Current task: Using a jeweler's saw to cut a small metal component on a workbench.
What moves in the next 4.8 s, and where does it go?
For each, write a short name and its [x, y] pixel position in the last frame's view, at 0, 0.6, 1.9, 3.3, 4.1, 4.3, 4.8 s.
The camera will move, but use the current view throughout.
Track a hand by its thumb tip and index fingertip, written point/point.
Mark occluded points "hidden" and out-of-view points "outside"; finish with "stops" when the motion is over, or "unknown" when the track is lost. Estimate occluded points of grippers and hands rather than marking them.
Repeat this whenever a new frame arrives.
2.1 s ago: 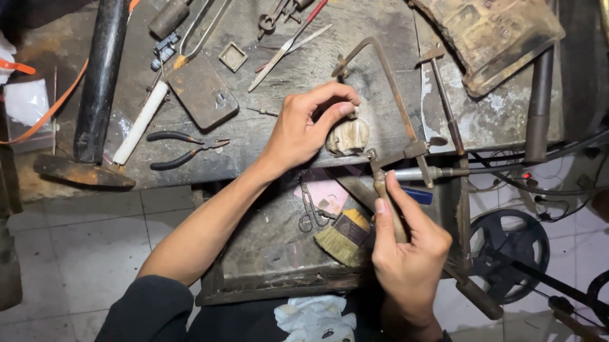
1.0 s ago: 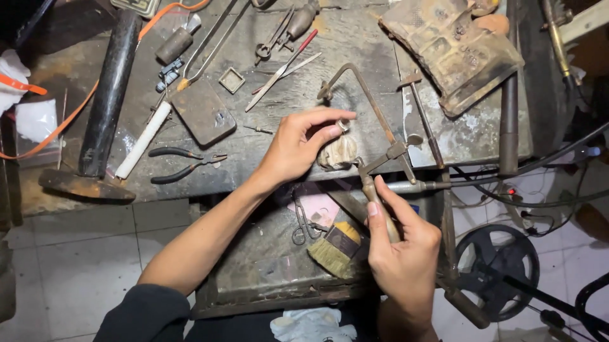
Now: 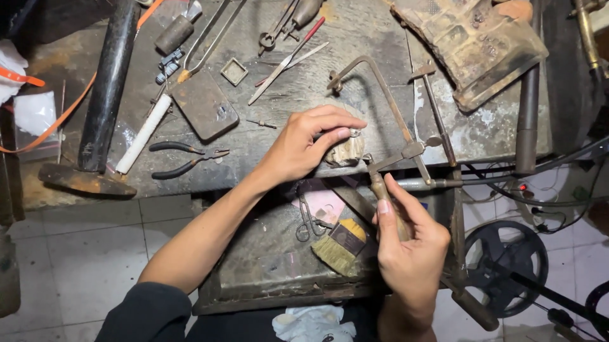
jeweler's saw with wooden handle: [394, 158] [390, 157] [389, 159] [392, 172] [389, 167] stops
left hand: [348, 131]/[364, 126] [348, 131]/[362, 126] [349, 129]/[352, 126] [346, 129]/[341, 130] stops
right hand: [383, 205]/[389, 177] [373, 203]/[384, 177] [375, 199]/[385, 177] [378, 213]/[387, 191] [372, 208]/[382, 186] stops

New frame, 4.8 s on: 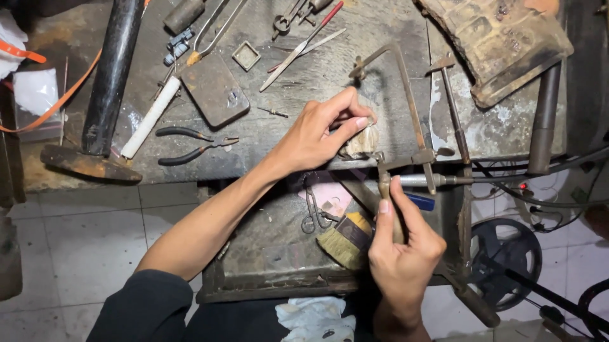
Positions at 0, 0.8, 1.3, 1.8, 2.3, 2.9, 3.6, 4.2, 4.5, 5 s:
jeweler's saw with wooden handle: [404, 161] [405, 171] [403, 164] [404, 169] [406, 176] [404, 173] [406, 179] [404, 178] [405, 177] [396, 168]
left hand: [363, 121]/[356, 121] [364, 121]/[356, 121] [364, 121]/[356, 122] [364, 122]/[356, 122] [363, 121]/[356, 122] [363, 121]/[356, 122] [362, 121]/[356, 122] [362, 121]/[355, 124] [362, 121]/[363, 120] [362, 117]/[370, 117]
right hand: [385, 203]/[397, 181] [385, 211]/[397, 190] [384, 205]/[395, 184] [384, 208]/[396, 187] [388, 217]/[398, 195] [385, 213]/[396, 192] [388, 219]/[398, 199] [386, 218]/[396, 198] [386, 219]/[398, 195] [378, 209]/[391, 187]

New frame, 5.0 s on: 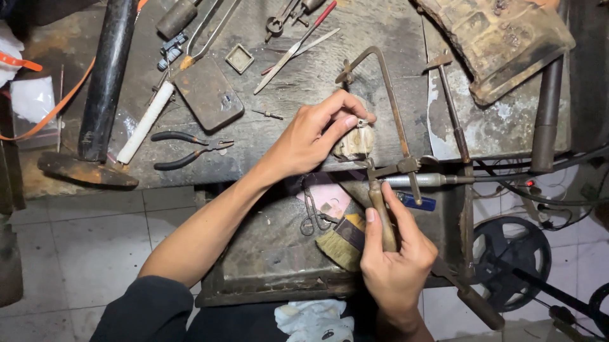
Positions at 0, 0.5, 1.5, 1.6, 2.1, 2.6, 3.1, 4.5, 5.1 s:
jeweler's saw with wooden handle: [391, 169] [393, 169] [397, 165] [397, 163] [396, 161] [398, 154] [395, 150] stops
left hand: [355, 118]/[364, 117] [355, 124]/[368, 119] [356, 124]/[366, 119] [357, 124]/[366, 119] [358, 127]/[374, 109] [354, 125]/[368, 110] [358, 127]/[361, 107] [354, 121]/[355, 116] [357, 121]/[362, 112]
right hand: [373, 211]/[387, 188] [375, 210]/[389, 186] [379, 209]/[393, 185] [379, 208]/[392, 184] [379, 206]/[392, 181] [380, 199]/[394, 173] [377, 196]/[390, 170] [382, 198]/[393, 170] [387, 195]/[395, 169]

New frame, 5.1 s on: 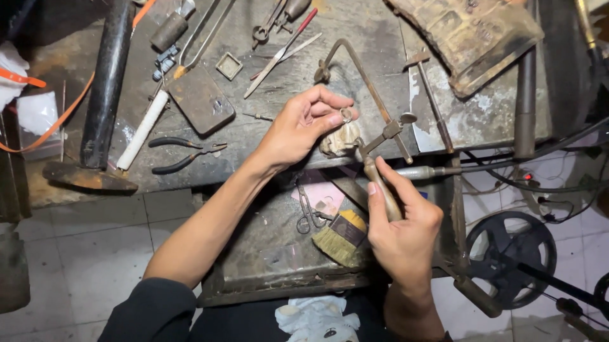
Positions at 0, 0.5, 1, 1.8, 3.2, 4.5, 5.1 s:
jeweler's saw with wooden handle: [379, 140] [381, 137] [384, 155] [379, 146] [375, 146] [380, 139] [381, 139]
left hand: [342, 118]/[347, 108] [343, 116]/[334, 117] [343, 117]/[338, 118] [343, 118]/[334, 120] [344, 116]/[326, 121] [345, 119]/[334, 121] [344, 117]/[333, 120]
right hand: [374, 185]/[380, 160] [374, 184]/[381, 158] [380, 201]/[385, 178] [375, 191]/[380, 166] [372, 189]/[375, 166] [382, 182]/[386, 161] [380, 184]/[385, 163]

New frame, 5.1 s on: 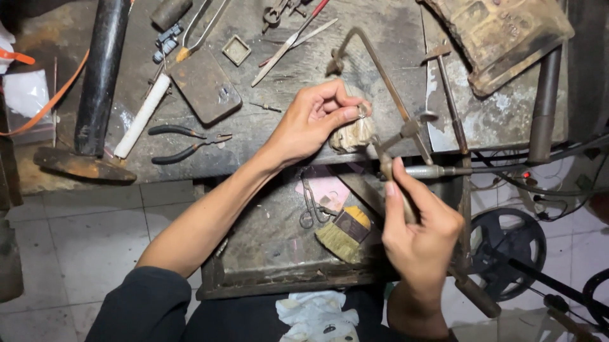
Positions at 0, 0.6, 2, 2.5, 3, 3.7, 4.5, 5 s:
jeweler's saw with wooden handle: [396, 138] [393, 142] [399, 156] [397, 154] [394, 147] [395, 155] [366, 158] [379, 158]
left hand: [357, 112]/[345, 115] [357, 113]/[344, 116] [356, 112]/[345, 115] [359, 113]/[349, 115] [349, 112]/[369, 102] [354, 118]/[368, 110] [347, 120]/[335, 124] [347, 119]/[341, 126]
right hand: [392, 184]/[398, 163] [391, 187]/[396, 164] [390, 203]/[396, 182] [389, 200]/[399, 178] [384, 194]/[395, 168] [380, 198]/[430, 155] [377, 204]/[387, 181] [377, 203]/[382, 184]

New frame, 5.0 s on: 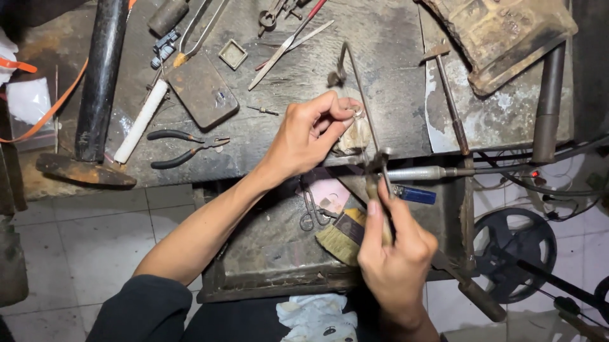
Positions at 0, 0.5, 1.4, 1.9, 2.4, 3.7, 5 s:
jeweler's saw with wooden handle: [376, 160] [371, 158] [370, 160] [370, 178] [362, 167] [370, 178] [366, 167]
left hand: [345, 121]/[338, 128] [346, 121]/[340, 128] [346, 120]/[338, 127] [337, 123]/[336, 127] [339, 122]/[356, 116] [338, 123]/[335, 129] [341, 123]/[334, 130]
right hand: [374, 205]/[380, 186] [374, 198]/[380, 180] [375, 197]/[384, 172] [383, 225]/[387, 207] [377, 208]/[381, 185] [383, 222]/[389, 202] [381, 208]/[384, 186]

